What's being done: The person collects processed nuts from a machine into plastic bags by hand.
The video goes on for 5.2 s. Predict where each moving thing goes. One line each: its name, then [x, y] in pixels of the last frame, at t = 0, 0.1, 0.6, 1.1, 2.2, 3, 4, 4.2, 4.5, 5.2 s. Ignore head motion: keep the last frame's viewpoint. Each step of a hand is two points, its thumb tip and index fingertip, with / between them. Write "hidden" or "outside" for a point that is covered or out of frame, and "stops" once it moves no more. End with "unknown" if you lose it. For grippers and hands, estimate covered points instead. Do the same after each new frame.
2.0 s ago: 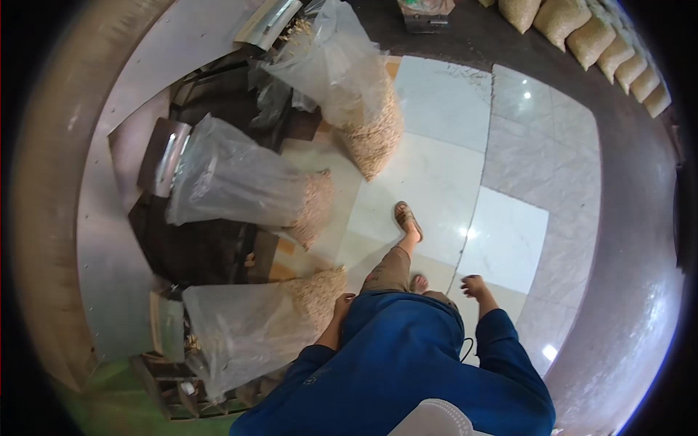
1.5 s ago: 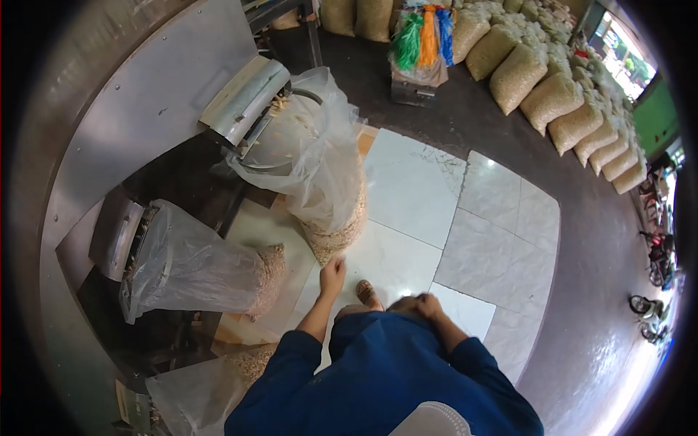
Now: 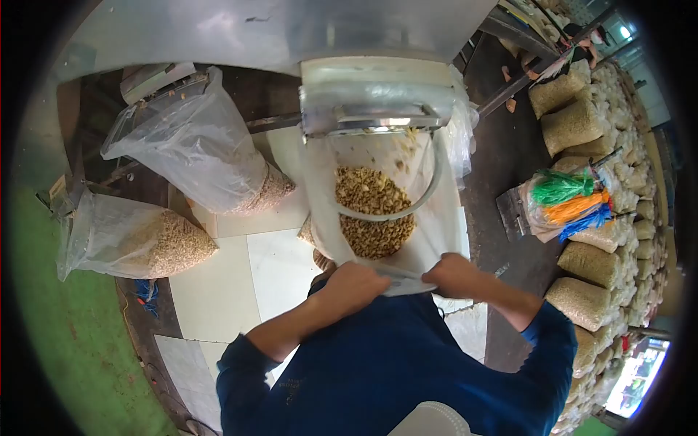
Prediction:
clear plastic bag of pale nuts: [380, 207] [370, 209] [361, 206] [343, 183] [361, 193] [354, 198] stops
left hand: [378, 288]/[375, 288] [361, 291]/[361, 289] [371, 290]/[361, 282] [415, 233]/[416, 216] [414, 210]/[410, 203] [433, 354]/[439, 344] [460, 280]/[454, 282] [478, 252]/[473, 255] [535, 182]/[531, 182] [524, 141]/[523, 144]
right hand: [435, 288]/[436, 284] [424, 288]/[421, 285] [426, 285]/[426, 277] [446, 236]/[450, 234] [406, 215]/[388, 224] [444, 369]/[442, 370] [502, 306]/[502, 303] [527, 289]/[525, 289] [540, 257]/[538, 258] [565, 136]/[561, 139]

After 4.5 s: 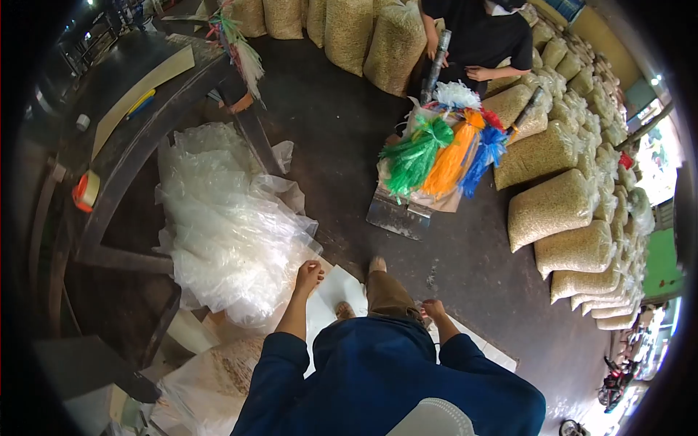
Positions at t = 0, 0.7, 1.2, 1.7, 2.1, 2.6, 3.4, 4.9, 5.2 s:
left hand: [320, 264]/[319, 263] [295, 195]/[297, 199] [262, 95]/[264, 97] [239, 73]/[241, 75] [217, 54]/[219, 56] [195, 44]/[195, 47] [171, 46]/[174, 47] [144, 40]/[144, 42] [135, 40]/[135, 41]
right hand: [421, 305]/[421, 303] [353, 109]/[354, 115] [325, 64]/[326, 67] [282, 51]/[282, 52] [252, 22]/[253, 24] [235, 24]/[235, 24] [187, 20]/[188, 21] [159, 25]/[159, 26] [146, 33]/[147, 33]

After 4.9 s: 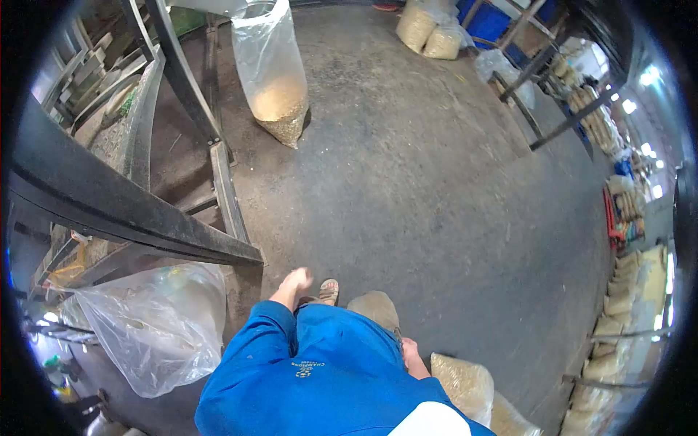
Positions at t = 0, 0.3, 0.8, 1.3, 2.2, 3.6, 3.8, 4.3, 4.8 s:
left hand: [311, 281]/[307, 277] [324, 237]/[323, 236] [371, 368]/[370, 369] [373, 395]/[374, 392] outside outside [124, 434]/[128, 434] [96, 419]/[97, 419] unknown
right hand: [400, 340]/[398, 339] [423, 274]/[422, 273] [416, 220]/[415, 222] [324, 310]/[321, 305] [226, 391]/[228, 389] [99, 401]/[99, 400] [86, 402]/[87, 401] [73, 378]/[74, 378] [61, 365]/[62, 365]

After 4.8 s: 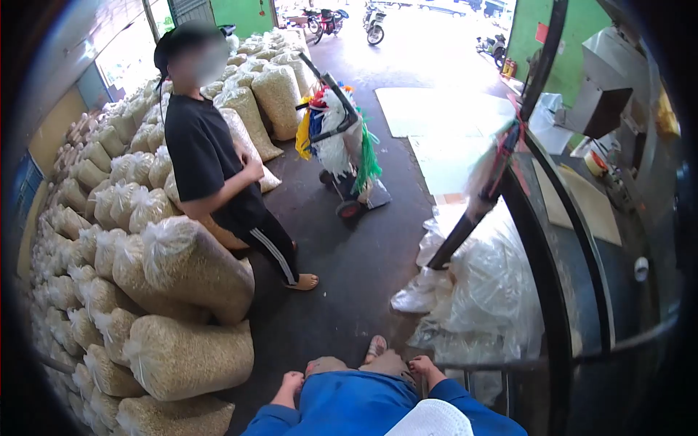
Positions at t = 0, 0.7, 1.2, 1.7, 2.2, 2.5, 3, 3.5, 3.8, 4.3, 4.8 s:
left hand: [302, 374]/[302, 374] [356, 204]/[355, 208] [388, 152]/[386, 154] [417, 122]/[416, 126] [458, 83]/[457, 85] [478, 92]/[476, 93] [509, 101]/[508, 103] [564, 106]/[564, 108] [578, 117]/[578, 119] [571, 124]/[570, 124] [588, 136]/[587, 135]
right hand: [409, 361]/[408, 361] [436, 228]/[435, 231] [444, 168]/[444, 174] [471, 142]/[471, 146] [489, 112]/[488, 113] [509, 110]/[508, 111] [534, 123]/[533, 124] [556, 123]/[554, 125] [587, 121]/[587, 123] [609, 121]/[610, 124] [607, 128]/[609, 132]

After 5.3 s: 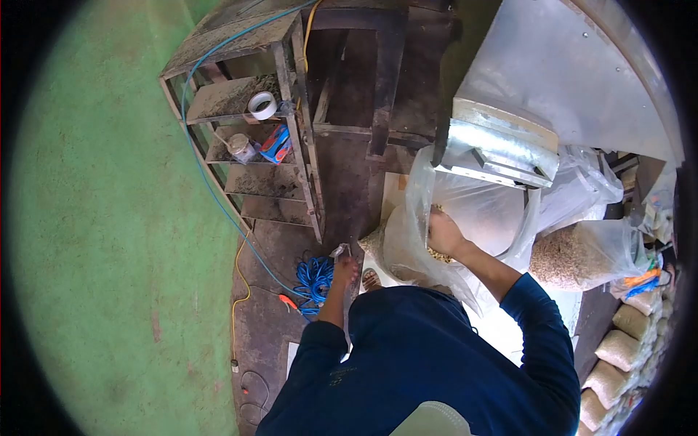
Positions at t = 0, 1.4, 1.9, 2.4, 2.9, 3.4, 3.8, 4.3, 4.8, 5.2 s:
left hand: [353, 263]/[353, 260] [348, 312]/[349, 312] [394, 271]/[397, 270] [479, 184]/[488, 185] [446, 192]/[458, 194] [449, 190]/[460, 192] [462, 202]/[460, 191] [466, 201]/[460, 191] [475, 291]/[485, 264] [480, 265]/[481, 258]
right hand: [423, 230]/[418, 217] [427, 231]/[422, 221] [457, 252]/[448, 243] [479, 262]/[469, 248] [510, 199]/[491, 195] [504, 198]/[481, 191] [498, 196]/[484, 192] [492, 202]/[484, 193] [522, 282]/[518, 256] [516, 274]/[513, 254]

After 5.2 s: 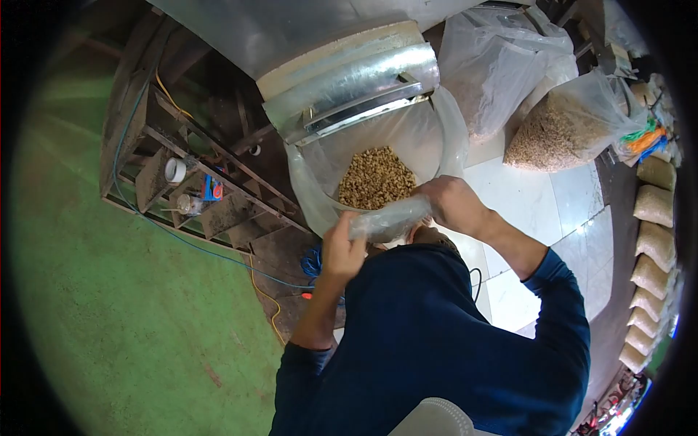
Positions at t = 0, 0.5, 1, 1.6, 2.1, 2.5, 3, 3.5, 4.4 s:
clear plastic bag of golden nuts: [376, 174] [378, 185] [382, 184] [372, 196] [382, 188] [378, 181] [380, 177] [382, 171] [378, 171]
left hand: [364, 230]/[364, 222] [370, 269]/[375, 256] [392, 270]/[394, 257] [352, 291]/[355, 283] [367, 277]/[367, 265] [343, 262]/[335, 249] [401, 236]/[397, 220] [403, 215]/[403, 211] [399, 211]/[399, 198]
right hand: [433, 214]/[416, 193] [432, 252]/[443, 243] [459, 264]/[452, 254] [420, 264]/[413, 262] [447, 257]/[441, 248] [459, 241]/[456, 223] [459, 228]/[454, 217] [416, 242]/[401, 235] [409, 210]/[396, 216]

